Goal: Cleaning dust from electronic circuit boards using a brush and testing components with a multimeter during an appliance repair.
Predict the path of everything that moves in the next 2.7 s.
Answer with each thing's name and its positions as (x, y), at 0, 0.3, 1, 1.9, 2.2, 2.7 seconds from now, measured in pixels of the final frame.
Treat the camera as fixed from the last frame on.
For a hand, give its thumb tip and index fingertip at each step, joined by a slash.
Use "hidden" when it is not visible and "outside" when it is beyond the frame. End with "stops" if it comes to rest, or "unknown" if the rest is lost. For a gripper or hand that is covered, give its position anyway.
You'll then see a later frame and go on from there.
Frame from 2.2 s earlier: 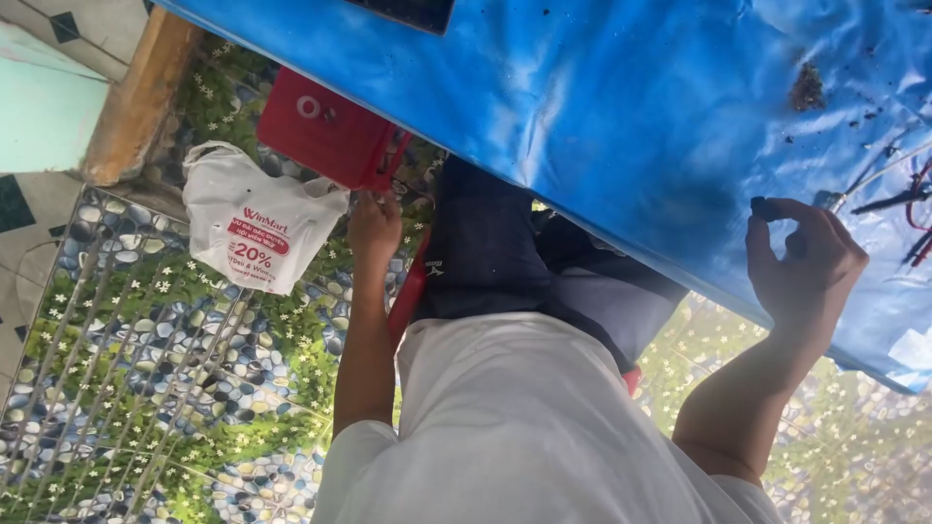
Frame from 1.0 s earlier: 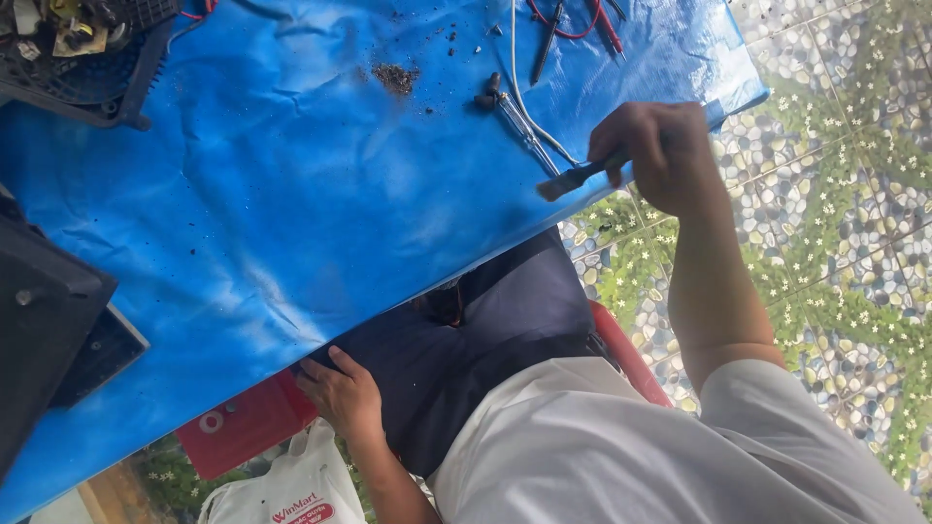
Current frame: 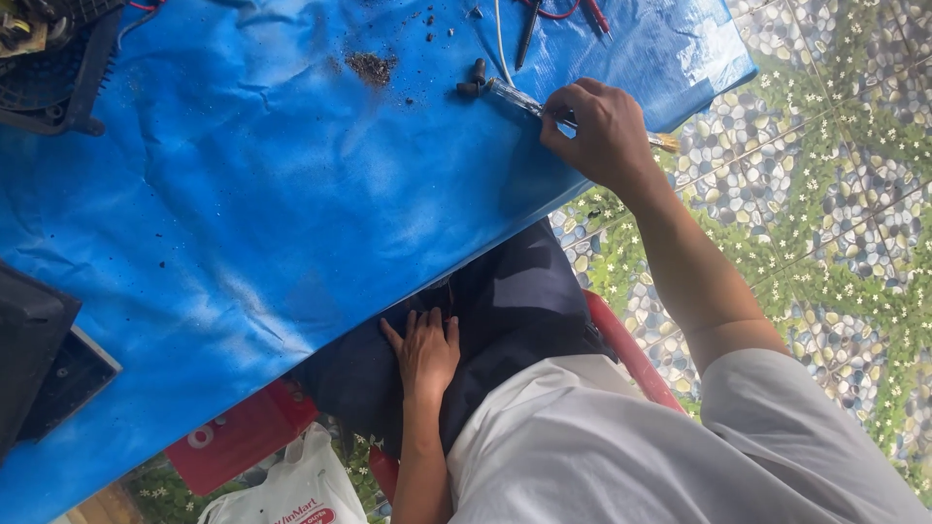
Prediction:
small paintbrush with dark handle: (629, 137) (633, 136) (714, 65) hidden hidden (549, 72)
clear tester screwdriver: (530, 106) (530, 110) outside (592, 23) (589, 28) (553, 7)
white wire piece: (504, 65) (503, 62) hidden (614, 8) (603, 3) (593, 7)
right hand: (542, 114)/(544, 109) (542, 123)/(542, 116) outside/(644, 1) (609, 44)/(611, 37) (613, 24)/(616, 27) (523, 35)/(535, 74)

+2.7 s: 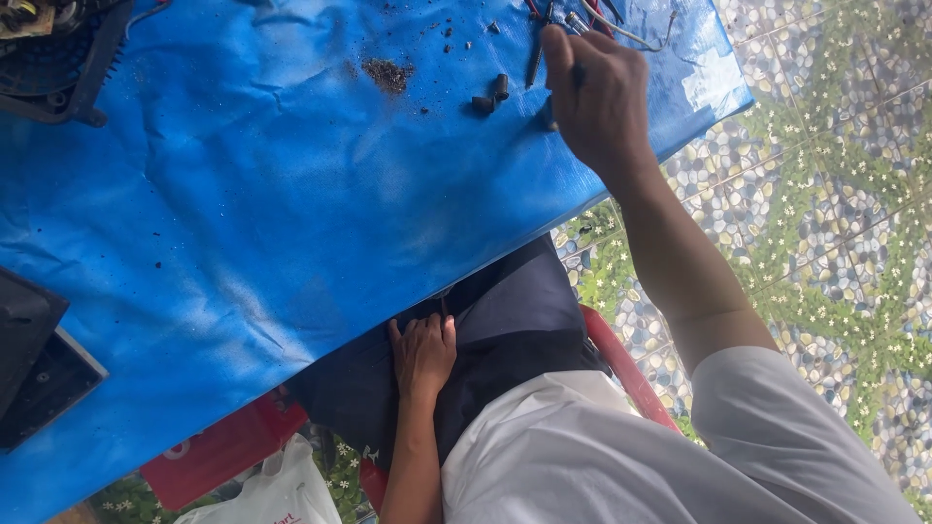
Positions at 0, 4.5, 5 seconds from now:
small paintbrush with dark handle: (565, 90) hidden (128, 38)
right hand: (551, 52)/(555, 91) (123, 30)/(123, 24) (122, 39)/(116, 22)

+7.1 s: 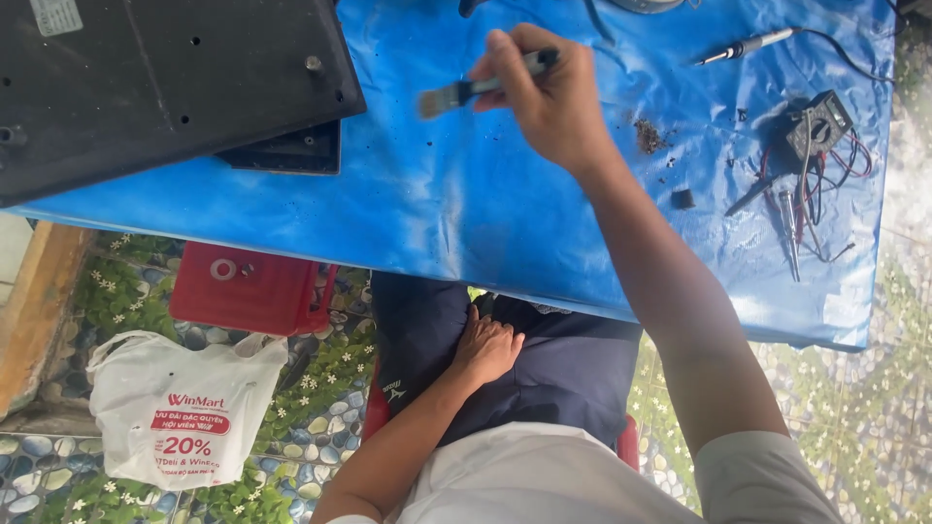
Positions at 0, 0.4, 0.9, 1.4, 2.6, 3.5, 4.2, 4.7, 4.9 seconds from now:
small paintbrush with dark handle: (485, 84) (414, 144) (443, 151) (503, 144) (602, 167) (623, 252) (673, 227) (634, 220) (671, 189)
left hand: (522, 337)/(504, 343) (524, 335)/(506, 343) (528, 336)/(511, 340) (528, 335)/(509, 338) (514, 334)/(496, 341) (510, 330)/(492, 335) (547, 333)/(539, 333) (488, 136)/(483, 117) (510, 148)/(492, 126)
right hand: (485, 56)/(473, 81) (417, 115)/(408, 130) (452, 104)/(457, 144) (505, 95)/(503, 139) (568, 157)/(566, 165) (604, 248)/(607, 234) (650, 213)/(646, 213) (626, 202)/(627, 203) (660, 175)/(658, 181)

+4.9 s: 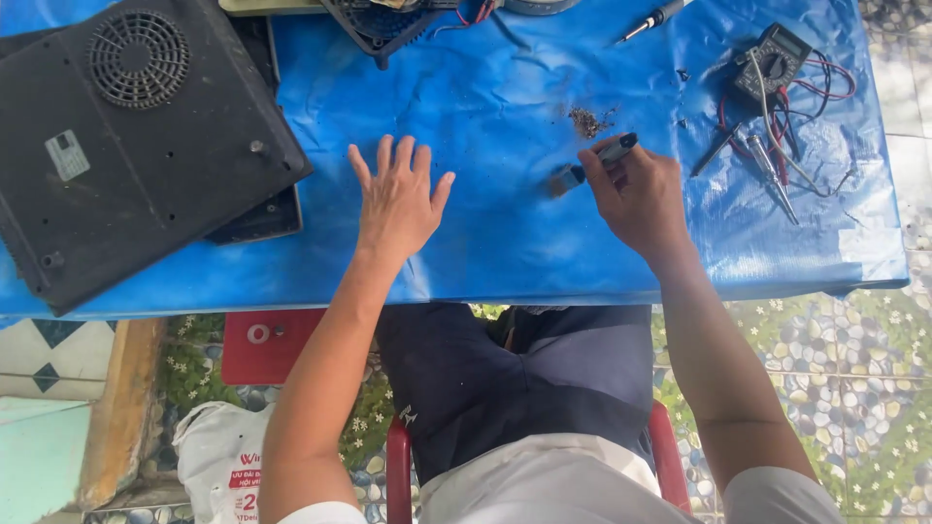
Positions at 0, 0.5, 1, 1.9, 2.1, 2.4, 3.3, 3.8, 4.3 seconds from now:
small paintbrush with dark handle: (590, 166) (467, 91) outside outside outside outside (578, 19) outside outside
left hand: (449, 168)/(430, 154) (612, 344)/(584, 343) (637, 335)/(608, 326) (419, 72)/(413, 122) (381, 56)/(392, 108) (387, 62)/(399, 114) (368, 70)/(396, 121) (364, 69)/(392, 118) (353, 64)/(384, 112)
right hand: (585, 156)/(589, 161) (496, 130)/(501, 132) (466, 109)/(481, 113) (497, 83)/(509, 98) (547, 75)/(550, 91) (598, 96)/(597, 109) (574, 152)/(579, 118) (481, 48)/(489, 14) outside

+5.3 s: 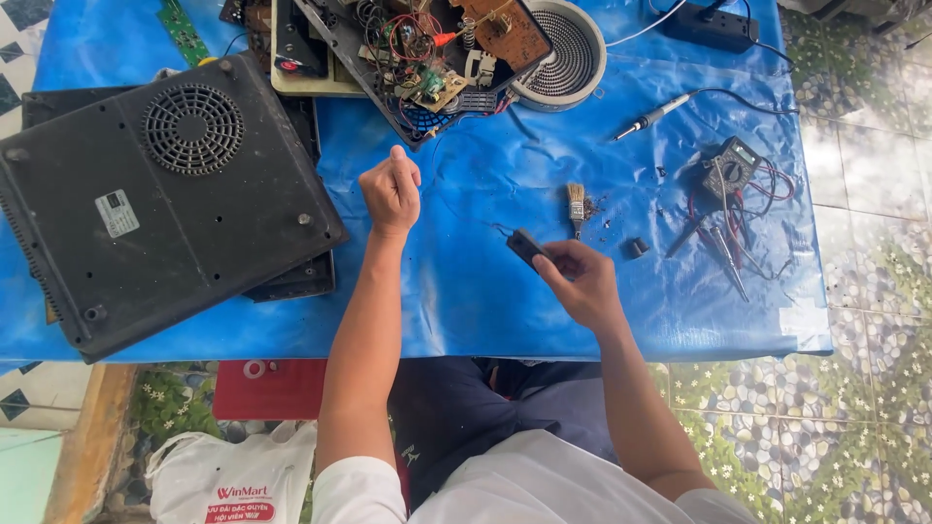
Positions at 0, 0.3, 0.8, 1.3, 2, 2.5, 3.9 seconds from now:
black rectangular component with thin wire: (526, 249) (542, 267) (525, 229) hidden hidden hidden hidden
small yellow circuit board: (440, 89) (440, 89) (440, 89) (440, 89) (447, 72) (497, 86) (496, 242)
left hand: (395, 150)/(416, 189) (413, 153)/(428, 192) (393, 215)/(428, 245) (350, 267)/(389, 283) stops
right hand: (538, 259)/(540, 253) (546, 282)/(555, 267) (536, 238)/(539, 234) (475, 10)/(469, 8) (432, 103)/(448, 47) (489, 126)/(506, 55) (481, 88)/(467, 80)

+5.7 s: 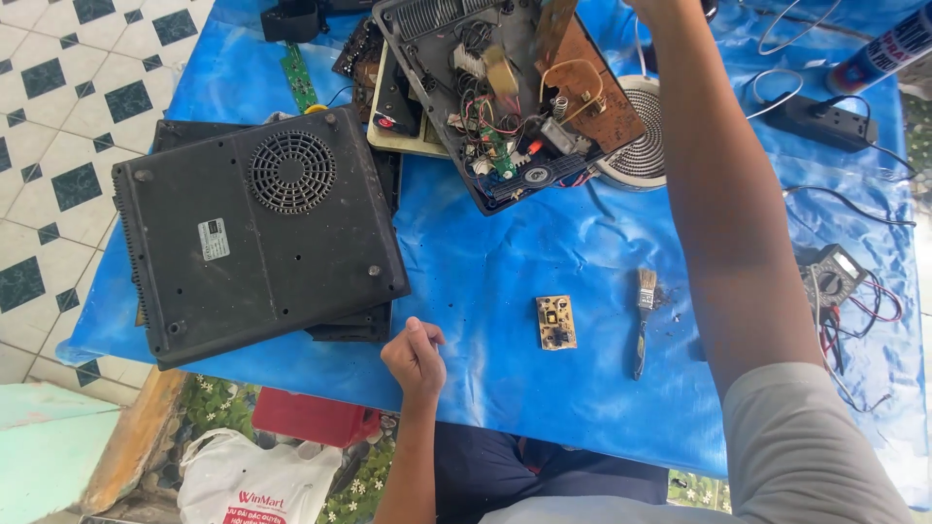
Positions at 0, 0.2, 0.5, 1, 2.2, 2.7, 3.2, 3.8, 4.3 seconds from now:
white wire piece: (821, 349) (821, 349) (821, 349) (821, 349) (821, 349) (821, 349) (796, 313) (854, 346) (783, 378)
long brown circuit board: hidden hidden (641, 270) (617, 358) (604, 356) stops
left hand: (407, 320)/(445, 346) (410, 319)/(446, 345) (420, 320)/(449, 347) (600, 359)/(583, 314) (584, 383)/(581, 362) (584, 391)/(585, 378) (579, 395)/(572, 395) (575, 397)/(572, 401) (569, 396)/(569, 396)

